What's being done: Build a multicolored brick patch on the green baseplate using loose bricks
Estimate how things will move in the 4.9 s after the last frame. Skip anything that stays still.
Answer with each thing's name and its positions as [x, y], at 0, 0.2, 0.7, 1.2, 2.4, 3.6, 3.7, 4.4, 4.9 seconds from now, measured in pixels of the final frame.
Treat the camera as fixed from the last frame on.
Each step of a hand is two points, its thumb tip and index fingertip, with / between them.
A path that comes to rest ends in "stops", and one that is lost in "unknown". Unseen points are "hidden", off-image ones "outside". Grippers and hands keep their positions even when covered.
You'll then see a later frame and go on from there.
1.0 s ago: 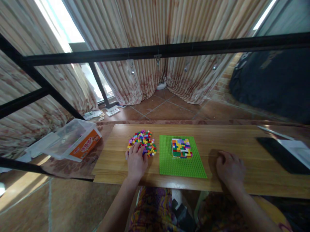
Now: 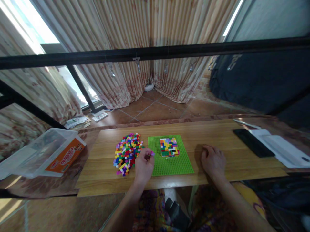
small light purple brick: [153, 154] [153, 152] [150, 156] [137, 148] [166, 149] hidden hidden hidden hidden
left hand: [153, 155]/[153, 154] [155, 155]/[154, 150] [151, 155]/[149, 154] [137, 150]/[139, 148] [163, 151]/[167, 150] [164, 157]/[168, 150] [164, 158]/[168, 150] [130, 161]/[129, 160] [130, 159]/[130, 158]

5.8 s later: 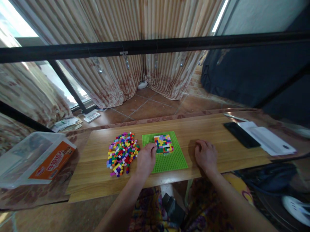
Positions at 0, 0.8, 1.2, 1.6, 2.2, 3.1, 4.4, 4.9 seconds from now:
small red brick: hidden hidden hidden hidden hidden hidden [132, 166] [127, 149]
left hand: [155, 148]/[158, 148] [156, 147]/[157, 148] [156, 146]/[157, 148] [144, 163]/[147, 162] [116, 178]/[116, 175] [125, 175]/[127, 169] [134, 167]/[136, 166] [126, 151]/[128, 149]

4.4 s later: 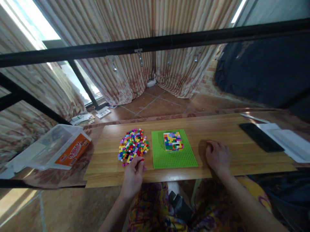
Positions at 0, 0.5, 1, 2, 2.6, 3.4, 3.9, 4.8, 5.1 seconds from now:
small red brick: [141, 160] [137, 144] [138, 143] hidden hidden hidden hidden hidden hidden
left hand: [144, 161]/[145, 161] [136, 146]/[137, 144] [139, 144]/[141, 143] [172, 145]/[175, 145] [172, 145]/[174, 144] [172, 143]/[172, 140] [174, 145]/[173, 139] [169, 152]/[166, 139] [148, 153]/[148, 146]

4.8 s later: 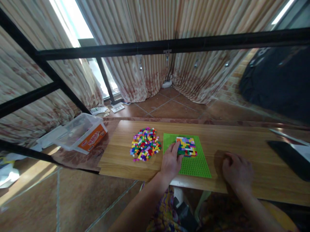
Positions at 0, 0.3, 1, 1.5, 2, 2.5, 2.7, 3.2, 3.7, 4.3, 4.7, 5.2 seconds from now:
left hand: [182, 156]/[180, 142] [160, 153]/[161, 145] [149, 148]/[149, 147] [163, 150]/[165, 149] [183, 153]/[187, 152] [184, 152]/[187, 152] [185, 152]/[188, 156] [186, 154]/[187, 157] [187, 155]/[186, 156] [149, 164]/[150, 160] [145, 161]/[146, 158] [152, 162]/[152, 164]

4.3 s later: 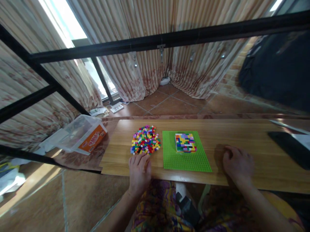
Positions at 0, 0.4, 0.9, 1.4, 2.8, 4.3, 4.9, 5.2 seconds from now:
left hand: [149, 161]/[150, 157] [145, 159]/[146, 156] [152, 159]/[153, 162] [155, 160]/[156, 162] [151, 155]/[154, 153] [184, 144]/[187, 148] [184, 145]/[187, 148] [184, 145]/[185, 147]

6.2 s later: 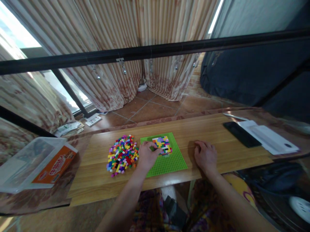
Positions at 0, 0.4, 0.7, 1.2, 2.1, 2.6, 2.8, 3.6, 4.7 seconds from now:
left hand: [160, 149]/[157, 149] [158, 148]/[157, 148] [159, 148]/[158, 148] [148, 151]/[151, 152] [134, 167]/[137, 169] [154, 153]/[157, 153] [158, 152]/[162, 152] [156, 152]/[159, 149] [158, 147]/[157, 142]

